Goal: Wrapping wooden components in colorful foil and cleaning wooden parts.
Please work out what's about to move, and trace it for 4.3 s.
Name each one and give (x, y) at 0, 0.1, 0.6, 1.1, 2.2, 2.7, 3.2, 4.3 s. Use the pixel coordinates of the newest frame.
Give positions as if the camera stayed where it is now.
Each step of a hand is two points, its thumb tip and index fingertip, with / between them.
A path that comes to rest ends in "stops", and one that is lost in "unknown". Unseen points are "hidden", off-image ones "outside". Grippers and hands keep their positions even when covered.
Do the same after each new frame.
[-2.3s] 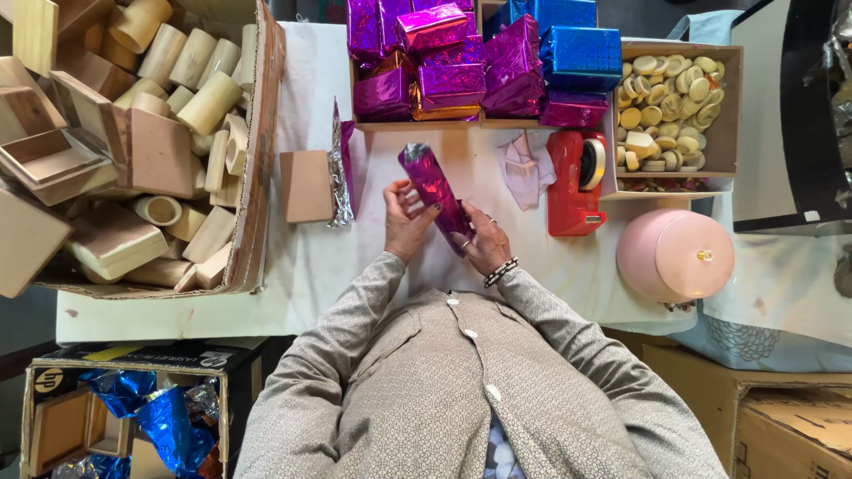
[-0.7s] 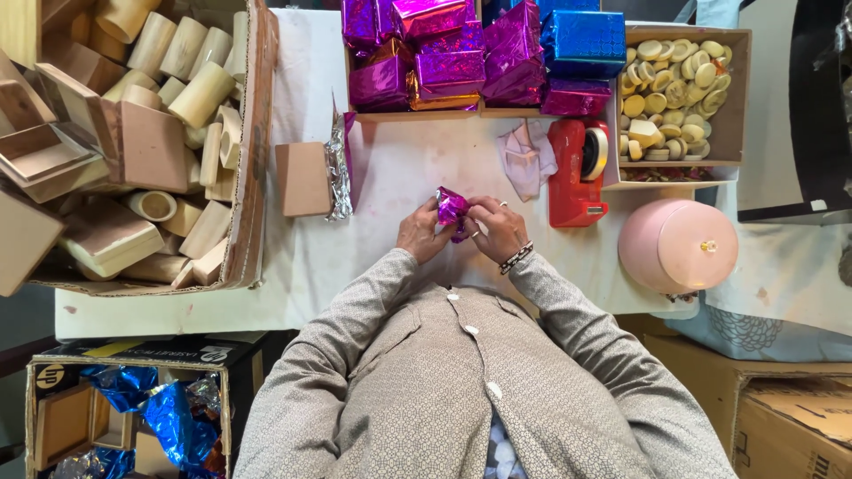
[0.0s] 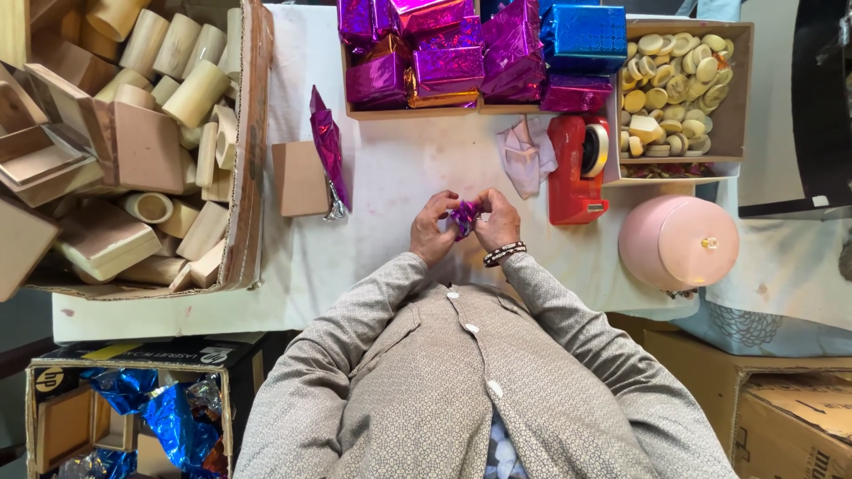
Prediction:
left hand: (456, 220)/(461, 204) (457, 226)/(463, 216) (468, 225)/(460, 220) (467, 226)/(453, 209) (463, 223)/(457, 209) (463, 220)/(456, 210) (466, 220)/(466, 211) (471, 233)/(463, 213)
right hand: (469, 215)/(478, 204) (470, 214)/(478, 206) (473, 221)/(473, 215) (473, 217)/(473, 204) (471, 220)/(471, 206) (472, 221)/(471, 206) (472, 217)/(471, 204) (485, 224)/(481, 209)

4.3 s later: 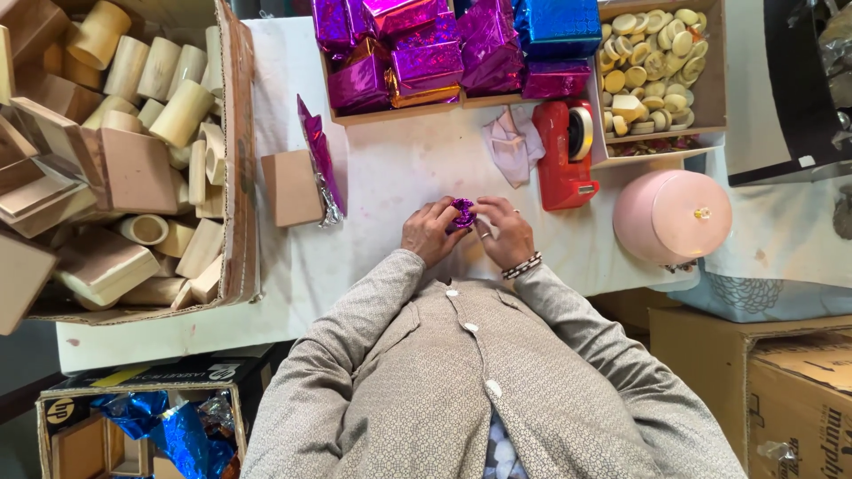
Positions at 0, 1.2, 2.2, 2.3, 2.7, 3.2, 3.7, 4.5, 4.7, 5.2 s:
small round wooden lid: hidden hidden hidden hidden hidden hidden (644, 113) (458, 213) stops
left hand: (465, 232)/(455, 213) (456, 217)/(438, 200) (458, 216)/(446, 202) (458, 215)/(445, 201) (457, 217)/(446, 204) (455, 219)/(444, 206) (456, 220)/(447, 207) (449, 233)/(452, 198) (463, 237)/(451, 197) (463, 236)/(452, 200)
right hand: (478, 222)/(472, 207) (466, 217)/(471, 204) (468, 217)/(470, 204) (467, 217)/(470, 204) (487, 200)/(485, 198) (624, 120)/(631, 120) (625, 124)/(637, 125) (465, 225)/(460, 203) (463, 223)/(458, 202) (458, 227)/(457, 203)

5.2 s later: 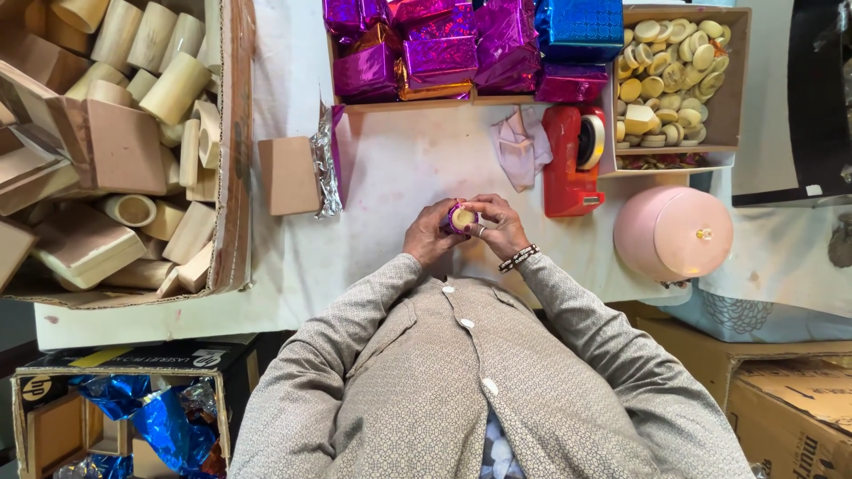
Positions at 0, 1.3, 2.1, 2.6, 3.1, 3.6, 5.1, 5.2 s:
wooden cylinder wrapped in magenta foil: (458, 220) (459, 218) (456, 210) (464, 239) (453, 228) (451, 226) (438, 206) (439, 207)
small round wooden lid: (463, 217) (463, 214) (460, 206) (469, 208) (444, 191) (435, 193) (408, 185) (409, 187)
left hand: (467, 240)/(458, 202) (468, 239)/(451, 187) (465, 231)/(456, 199) (466, 247)/(471, 224) (447, 228)/(454, 211) (442, 231)/(450, 216) (428, 211)/(433, 199) (429, 210)/(434, 200)
right hand: (463, 230)/(463, 206) (509, 204)/(503, 209) (492, 222)/(490, 223) (472, 189)/(465, 185) (486, 174)/(474, 176) (483, 179)/(476, 183) (445, 235)/(451, 197) (445, 232)/(454, 195)

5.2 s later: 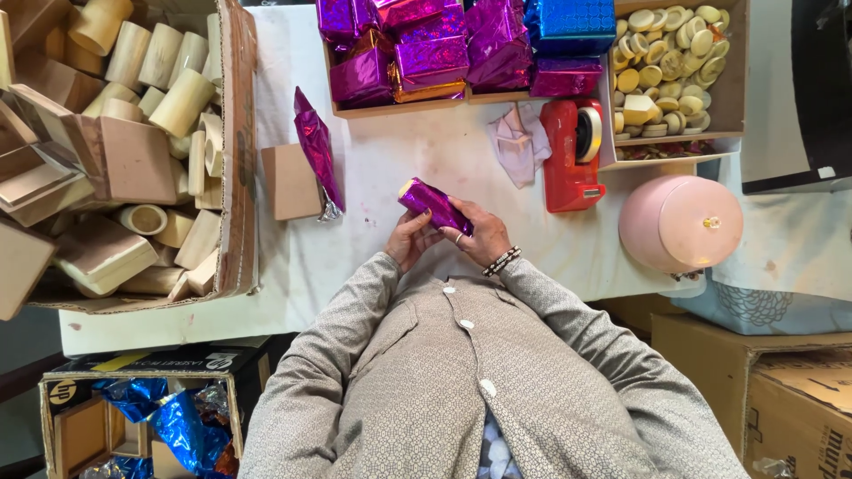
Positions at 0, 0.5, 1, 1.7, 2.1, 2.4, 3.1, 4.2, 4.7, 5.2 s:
wooden cylinder wrapped in magenta foil: (437, 208) (444, 217) (455, 220) (454, 219) (458, 219) stops
left hand: (427, 212)/(433, 202) (443, 234)/(440, 188) (445, 232)/(451, 207) (450, 231)/(448, 198) (447, 232)/(448, 210) stops
right hand: (442, 233)/(451, 195) (454, 229)/(452, 204) (516, 201)/(512, 194) (466, 230)/(463, 210) (471, 226)/(472, 215) (591, 184)/(593, 180) (592, 181)/(593, 181) (599, 193)/(611, 189) (596, 199)/(609, 197) (613, 193)/(602, 199)

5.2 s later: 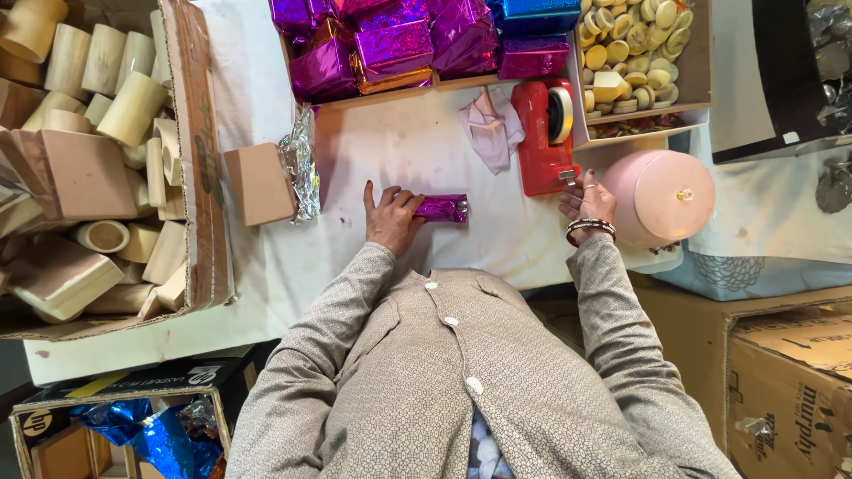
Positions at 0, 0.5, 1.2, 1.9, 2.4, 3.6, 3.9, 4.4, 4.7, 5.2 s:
left hand: (423, 222)/(421, 198) (421, 223)/(419, 199) (423, 224)/(420, 204) (426, 222)/(421, 203) (425, 224)/(422, 202) (439, 232)/(427, 209) (437, 235)/(435, 211) (443, 232)/(431, 182) (449, 218)/(441, 190) (444, 208)/(439, 203)
right hand: (586, 173)/(576, 180) (570, 179)/(569, 184) (581, 189)/(587, 193) (436, 200)/(437, 204) (435, 205)/(450, 213) (478, 229)/(472, 212) (458, 225)/(455, 199) (451, 225)/(448, 188) (451, 223)/(456, 189) (458, 210)/(453, 196)

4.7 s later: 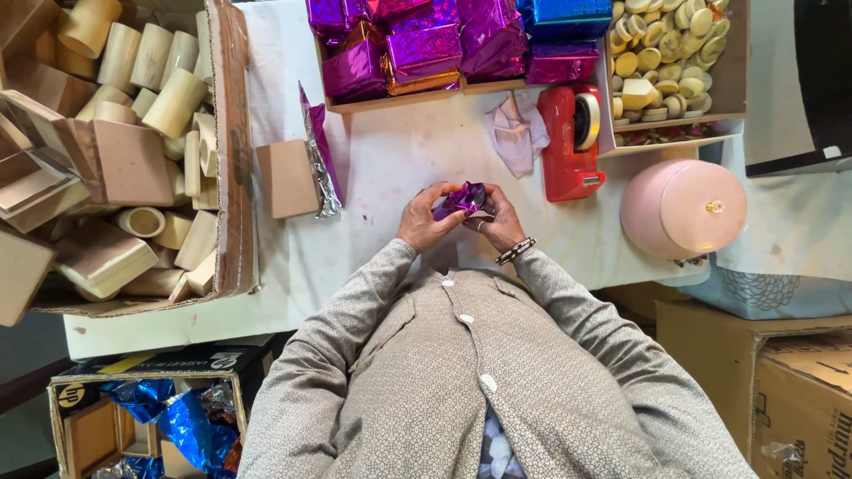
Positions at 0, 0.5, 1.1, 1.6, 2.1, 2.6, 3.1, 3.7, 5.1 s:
left hand: (463, 216)/(457, 188) (459, 207)/(455, 201) (452, 210)/(456, 201) (453, 206)/(449, 196) (435, 208)/(438, 205) (450, 211)/(447, 206) (449, 211)/(444, 205) (451, 212)/(445, 205) (454, 215)/(459, 204)
right hand: (466, 222)/(472, 190) (473, 211)/(469, 196) (469, 213)/(474, 207) (459, 216)/(462, 205) (462, 210)/(464, 202) (461, 212)/(464, 204) (461, 208)/(464, 202) (463, 210)/(462, 196) (468, 215)/(472, 208)

